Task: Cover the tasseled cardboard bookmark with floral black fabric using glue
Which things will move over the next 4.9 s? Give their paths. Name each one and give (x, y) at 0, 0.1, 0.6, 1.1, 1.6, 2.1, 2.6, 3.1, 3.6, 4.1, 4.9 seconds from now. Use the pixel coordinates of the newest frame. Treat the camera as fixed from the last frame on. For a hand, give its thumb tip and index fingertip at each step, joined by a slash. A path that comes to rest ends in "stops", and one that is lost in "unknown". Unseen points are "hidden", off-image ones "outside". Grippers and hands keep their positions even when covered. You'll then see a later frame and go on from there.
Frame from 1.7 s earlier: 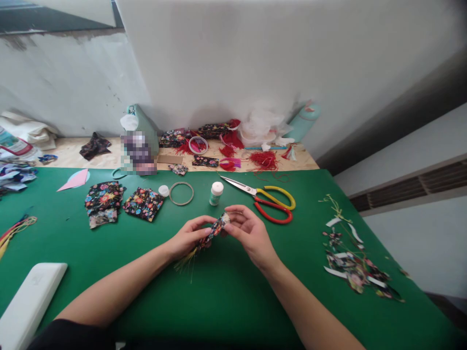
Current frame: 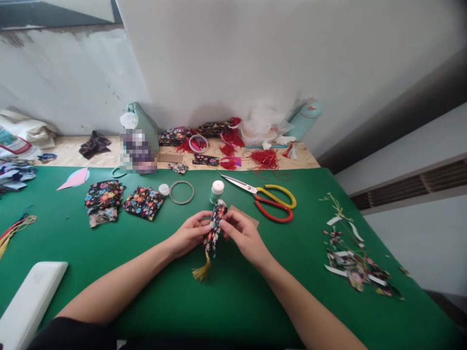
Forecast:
tasseled bookmark with black floral fabric: (215, 228) (215, 228) (214, 228) (212, 226) (210, 223) (204, 222) (202, 216) (205, 215) (207, 220) stops
left hand: (213, 227)/(217, 216) (214, 227)/(216, 217) (213, 227)/(213, 217) (212, 226)/(210, 217) (210, 225)/(210, 216) (200, 219)/(210, 211) (203, 210)/(211, 209) (208, 217)/(216, 219) (212, 224)/(216, 224) (213, 220)/(214, 220) (213, 226)/(217, 220)
right hand: (219, 220)/(221, 224) (219, 220)/(220, 224) (219, 223)/(220, 225) (215, 227)/(219, 233) (215, 228)/(218, 235) (208, 242)/(210, 236) (207, 241)/(206, 239) (215, 227)/(215, 229) (219, 221)/(219, 225) (214, 227)/(218, 219) (217, 219)/(218, 222)

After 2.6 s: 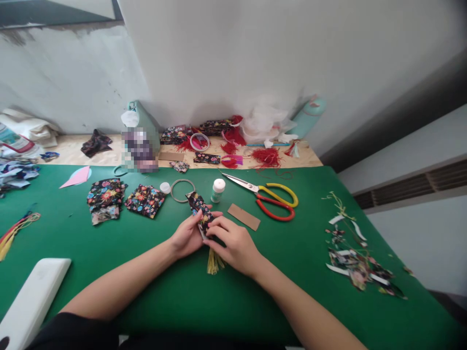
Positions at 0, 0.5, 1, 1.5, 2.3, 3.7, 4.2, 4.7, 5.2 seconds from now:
tasseled bookmark with black floral fabric: (203, 215) (206, 214) (208, 218) (209, 217) (209, 217) (212, 223) (216, 227) stops
left hand: (204, 209)/(212, 207) (209, 215)/(217, 217) (213, 222)/(217, 222) (214, 219)/(215, 218) (214, 224)/(218, 218) (207, 218)/(209, 217) (215, 226)/(214, 232) (213, 226)/(215, 230) (210, 222)/(208, 230)
right hand: (208, 240)/(207, 238) (216, 225)/(216, 227) (220, 220)/(220, 223) (216, 226)/(219, 218) (219, 218)/(219, 220) (217, 232)/(211, 222) (219, 222)/(222, 221) stops

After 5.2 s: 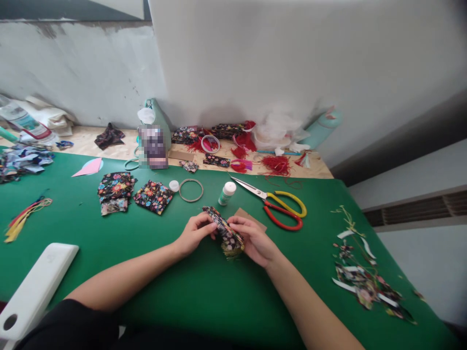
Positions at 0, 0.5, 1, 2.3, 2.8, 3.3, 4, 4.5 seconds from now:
tasseled bookmark with black floral fabric: (225, 231) (225, 234) (225, 238) (217, 223) (236, 225) (237, 225) (220, 214) (220, 210)
small glue bottle with white top: (227, 194) (227, 194) (197, 177) (192, 181) stops
brown cardboard strip: (251, 220) (251, 220) (251, 220) (248, 218) (266, 219) stops
left hand: (219, 223)/(216, 231) (221, 209)/(211, 186) (212, 187)/(189, 156) (220, 226)/(217, 217) (220, 234)/(229, 229) (217, 248)/(228, 232) (225, 254)/(232, 243) (209, 216)/(223, 214)
right hand: (228, 224)/(228, 222) (237, 232)/(234, 234) (240, 234)/(236, 239) (239, 221)/(241, 209) (231, 223)/(228, 215) (230, 217)/(238, 195) (222, 205)/(221, 195) (227, 230)/(227, 230)

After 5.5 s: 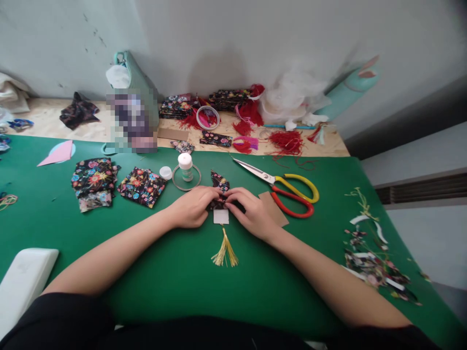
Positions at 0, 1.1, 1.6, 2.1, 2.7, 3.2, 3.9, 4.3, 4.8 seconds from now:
left hand: (203, 209)/(222, 200) (205, 220)/(229, 205) (205, 219)/(228, 200) (206, 223)/(231, 205) (203, 223)/(226, 206) stops
right hand: (229, 203)/(225, 205) (227, 203)/(228, 203) (228, 202)/(228, 202) (230, 200)/(229, 203) (231, 204)/(229, 202) (224, 213)/(220, 215) stops

